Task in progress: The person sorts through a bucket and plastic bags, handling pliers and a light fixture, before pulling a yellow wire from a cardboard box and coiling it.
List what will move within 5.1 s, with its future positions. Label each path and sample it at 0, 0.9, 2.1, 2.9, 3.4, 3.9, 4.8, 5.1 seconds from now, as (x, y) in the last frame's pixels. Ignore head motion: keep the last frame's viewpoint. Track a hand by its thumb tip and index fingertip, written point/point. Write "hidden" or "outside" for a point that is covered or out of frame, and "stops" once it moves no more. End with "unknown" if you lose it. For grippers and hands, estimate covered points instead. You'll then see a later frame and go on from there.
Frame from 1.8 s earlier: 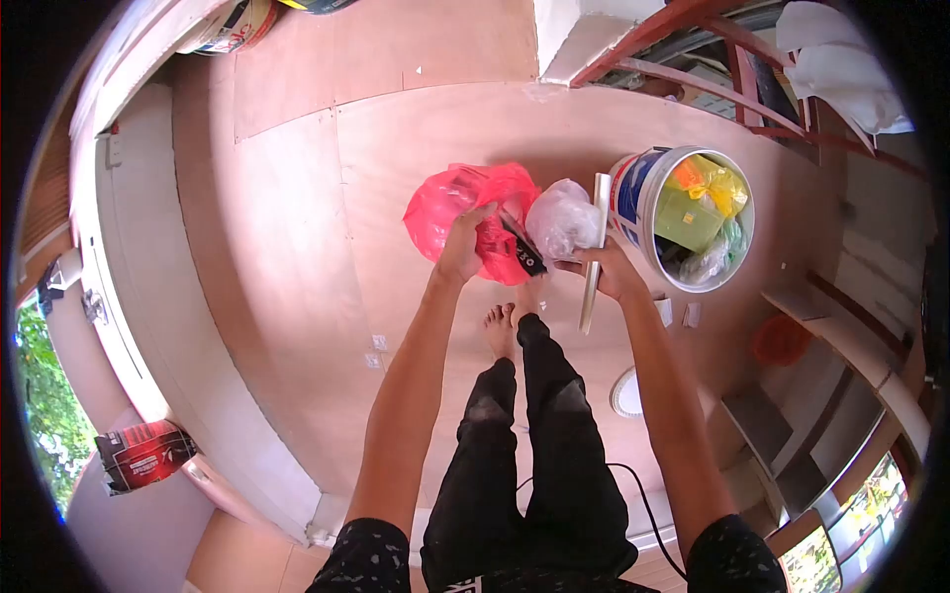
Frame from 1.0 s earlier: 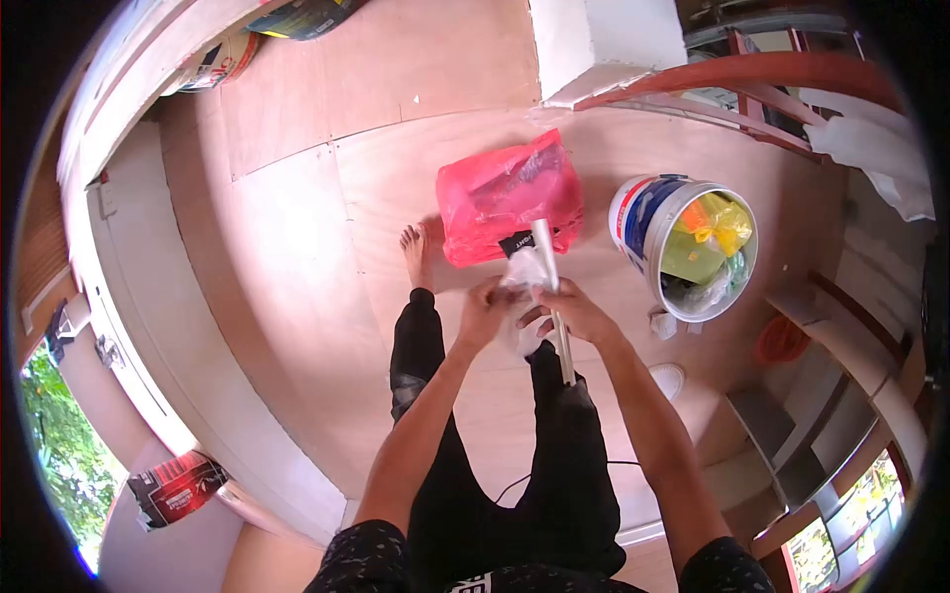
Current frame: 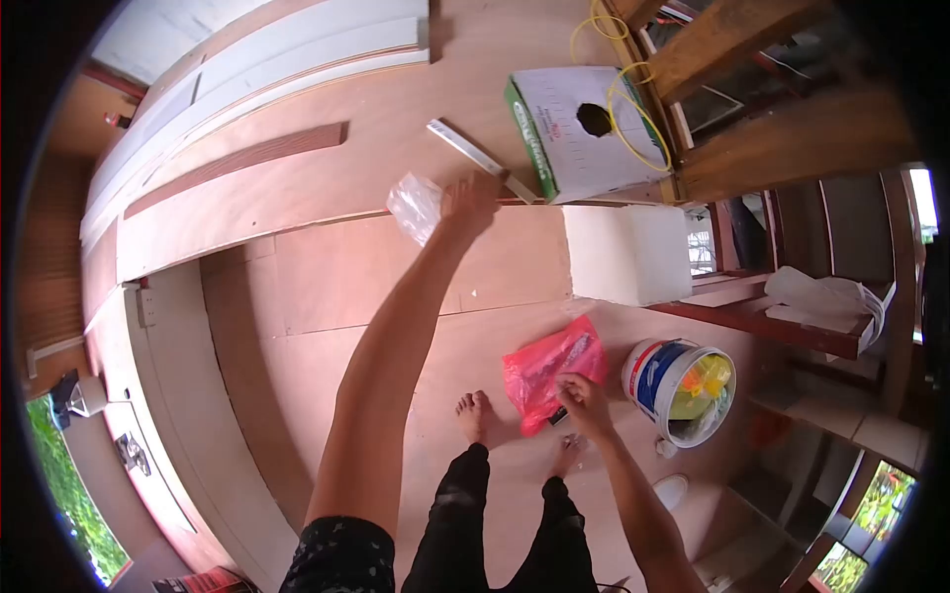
clear plastic bag: (416, 206) (519, 473) (490, 482) (599, 533) (652, 512) (546, 482) (540, 461) (543, 508)
white plastic strip: (478, 159) (561, 450) hidden hidden hidden hidden hidden hidden
left hand: (494, 203)/(507, 168) (532, 430)/(515, 412) (519, 455)/(511, 434) (609, 532)/(610, 521) (657, 515)/(656, 506) (559, 476)/(554, 468) (550, 450)/(547, 442) (553, 509)/(554, 486)
right hand: (558, 389)/(559, 381) (559, 468)/(557, 466) (598, 533)/(599, 527) outside outside (588, 572)/(584, 570) (576, 423)/(576, 415) (600, 517)/(598, 507)

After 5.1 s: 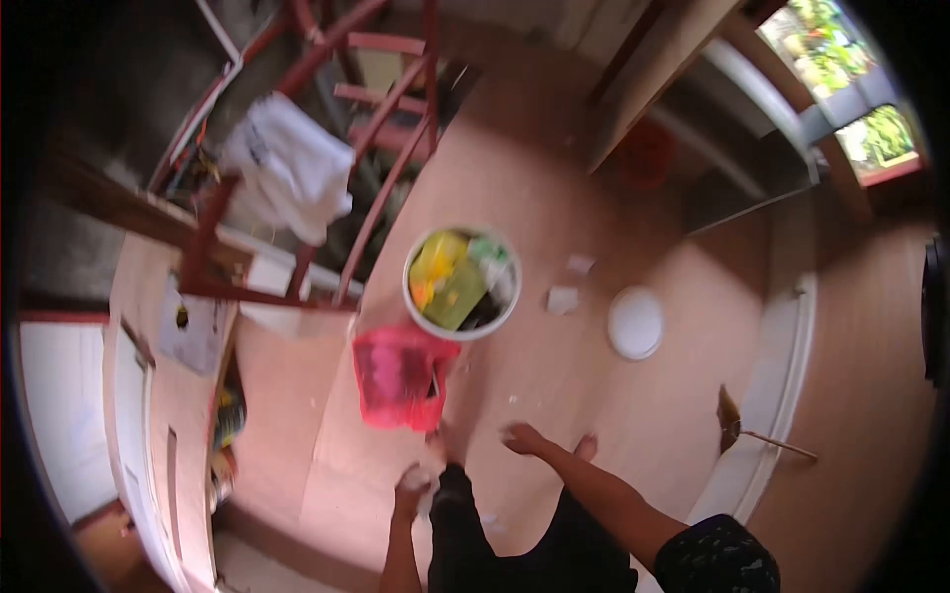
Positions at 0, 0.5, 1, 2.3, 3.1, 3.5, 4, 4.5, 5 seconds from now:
clear plastic bag: (422, 486) (465, 470) (499, 357) outside outside outside outside (674, 194) (653, 249)
blue and black packet with scraps: hidden hidden hidden outside outside outside outside (489, 26) (493, 169)
left hand: (425, 482)/(417, 465) (478, 459)/(466, 454) (490, 357)/(491, 346) outside outside outside outside (678, 207)/(683, 209) (652, 263)/(647, 272)
right hand: (502, 442)/(499, 433) (700, 419)/(698, 422) (708, 296)/(704, 298) outside outside outside outside (465, 27)/(446, 36) (482, 184)/(472, 185)

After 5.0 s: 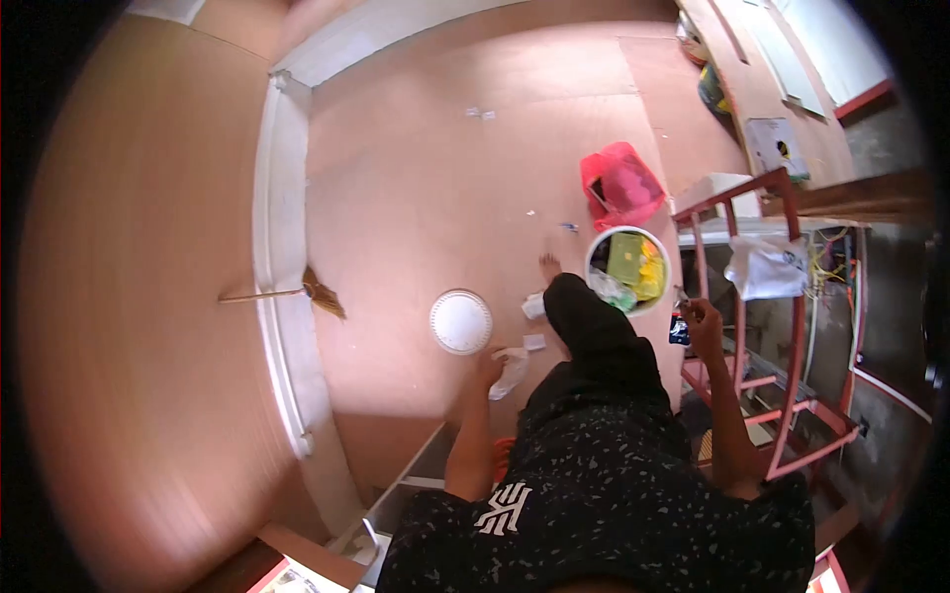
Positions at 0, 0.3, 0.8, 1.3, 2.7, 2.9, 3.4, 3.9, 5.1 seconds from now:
red plastic bag: (622, 185) (622, 185) (622, 185) (622, 185) (598, 73) (629, 88) (701, 135) (709, 133) (709, 133)
clear plastic bag: (509, 371) (467, 321) (479, 151) (554, 185) (568, 57) (597, 64) (641, 107) (749, 97) (746, 83)
blue and black packet with scraps: (680, 323) (615, 219) (582, 191) (553, 241) hidden hidden hidden hidden hidden
left hand: (506, 358)/(504, 351) (471, 291)/(476, 289) (499, 124)/(500, 122) (575, 168)/(574, 160) (610, 41)/(614, 43) (627, 47)/(634, 50) (668, 89)/(670, 90) (765, 86)/(776, 83) (764, 38)/(761, 44)
right hand: (682, 309)/(685, 307) (617, 200)/(624, 209) (591, 187)/(591, 195) (562, 238)/(562, 245) (610, 128)/(608, 128) (649, 132)/(648, 130) (688, 163)/(695, 167) (781, 145)/(791, 153) (745, 112)/(758, 137)

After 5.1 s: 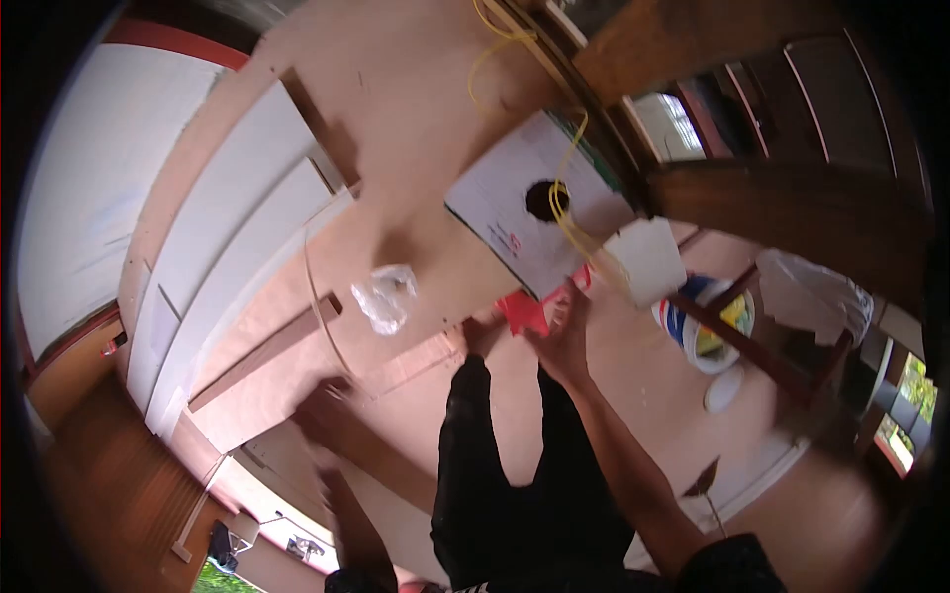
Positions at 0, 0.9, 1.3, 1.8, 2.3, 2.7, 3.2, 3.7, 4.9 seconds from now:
red plastic bag: (527, 308) (527, 292) (518, 299) (503, 333) (529, 328) (491, 333) stops
thin tan strip: (316, 296) (592, 350) (603, 326) hidden hidden hidden hidden hidden hidden
yellow wire: (564, 208) (564, 208) (564, 208) (564, 208) (564, 208) (564, 208) (581, 262) (501, 294) (482, 353)
left hand: (303, 390)/(318, 376) (539, 327)/(530, 336) (521, 310)/(522, 315) (539, 351)/(529, 327) (517, 380)/(502, 358) (473, 385)/(460, 371) (589, 319)/(587, 289) (407, 261)/(400, 257) (404, 246)/(407, 232)
right hand: (524, 327)/(563, 285) (635, 355)/(634, 352) (597, 332)/(599, 326) (517, 334)/(507, 324) (496, 257)/(481, 254) (533, 381)/(534, 375) (580, 282)/(583, 236) (594, 297)/(590, 292) (583, 392)/(593, 385)

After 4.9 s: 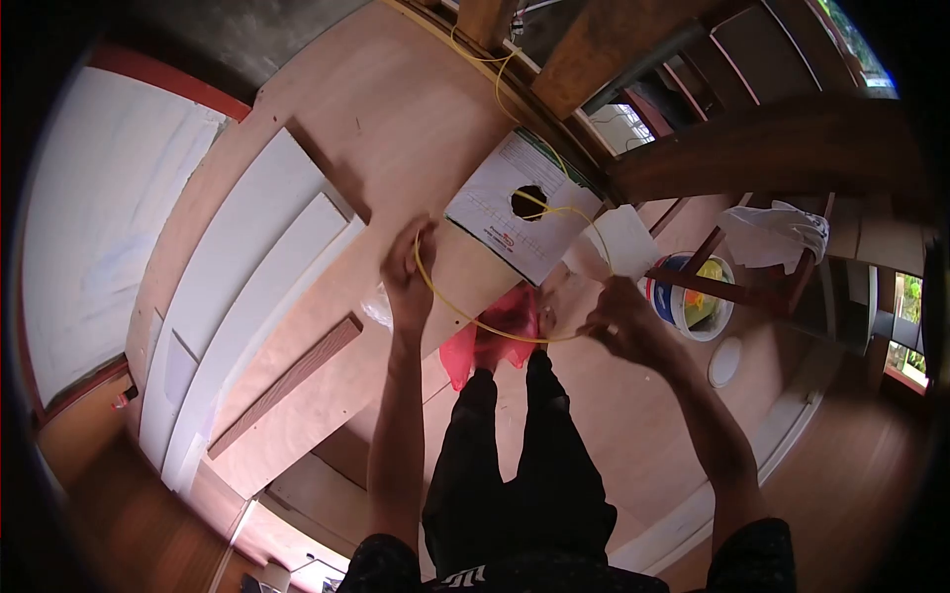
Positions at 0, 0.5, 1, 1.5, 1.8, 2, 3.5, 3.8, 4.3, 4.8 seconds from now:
yellow wire: (497, 329) (566, 219) (561, 285) (573, 274) (576, 287) (579, 279) (439, 213) (446, 231) (459, 314) (547, 300)
left hand: (427, 238)/(429, 227) (551, 244)/(546, 216) (492, 236)/(486, 225) (519, 206)/(511, 186) (509, 200)/(494, 203) (499, 207)/(495, 209) (510, 192)/(501, 185) (512, 189)/(522, 188) (498, 199)/(503, 203) (511, 199)/(507, 194)
right hand: (588, 334)/(594, 325) (628, 261)/(607, 249) (616, 282)/(613, 278) (643, 235)/(635, 230) (648, 236)/(638, 230) (653, 228)/(645, 222) (533, 195)/(526, 192) (536, 231)/(515, 233) (533, 316)/(525, 321) (614, 289)/(597, 294)

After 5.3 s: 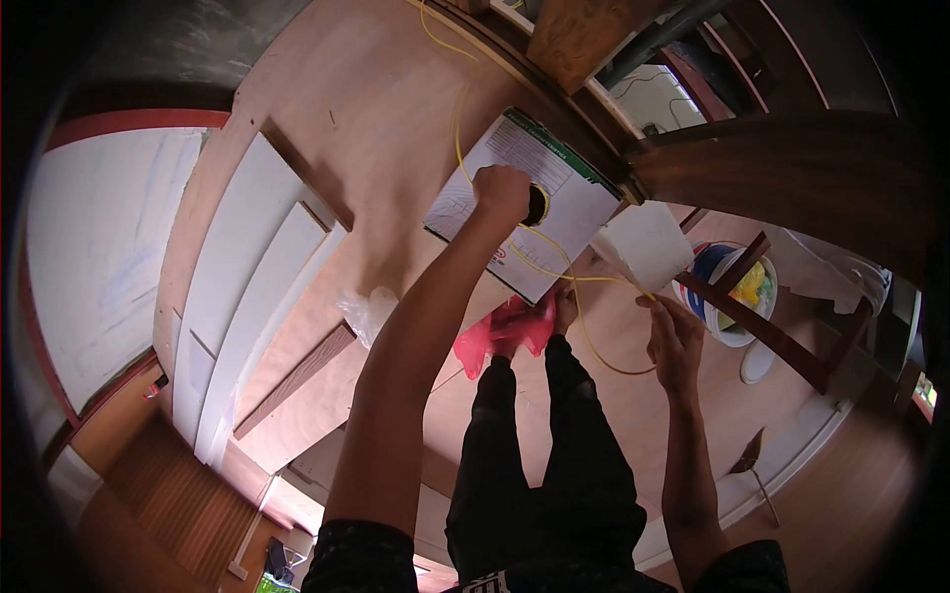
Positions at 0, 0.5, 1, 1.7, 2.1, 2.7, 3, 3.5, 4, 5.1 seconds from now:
yellow wire: (576, 296) (555, 249) (539, 288) (429, 235) (419, 270) (526, 321) (537, 284) (466, 153) (474, 213) (486, 331)
left hand: (519, 192)/(516, 194) (501, 210)/(506, 203) (481, 242)/(492, 233) (502, 232)/(510, 237) (492, 210)/(510, 209) (512, 205)/(498, 219) (534, 215)/(526, 218) (527, 218)/(520, 215) (536, 279)/(529, 265) (490, 131)/(474, 131)
right hand: (658, 305)/(640, 305) (620, 202)/(619, 200) (555, 190)/(561, 191) (534, 169)/(516, 177) (494, 299)/(472, 298) (611, 298)/(599, 305) (597, 200)/(602, 208) (525, 186)/(528, 186) (543, 170)/(544, 175) (543, 328)/(537, 361)

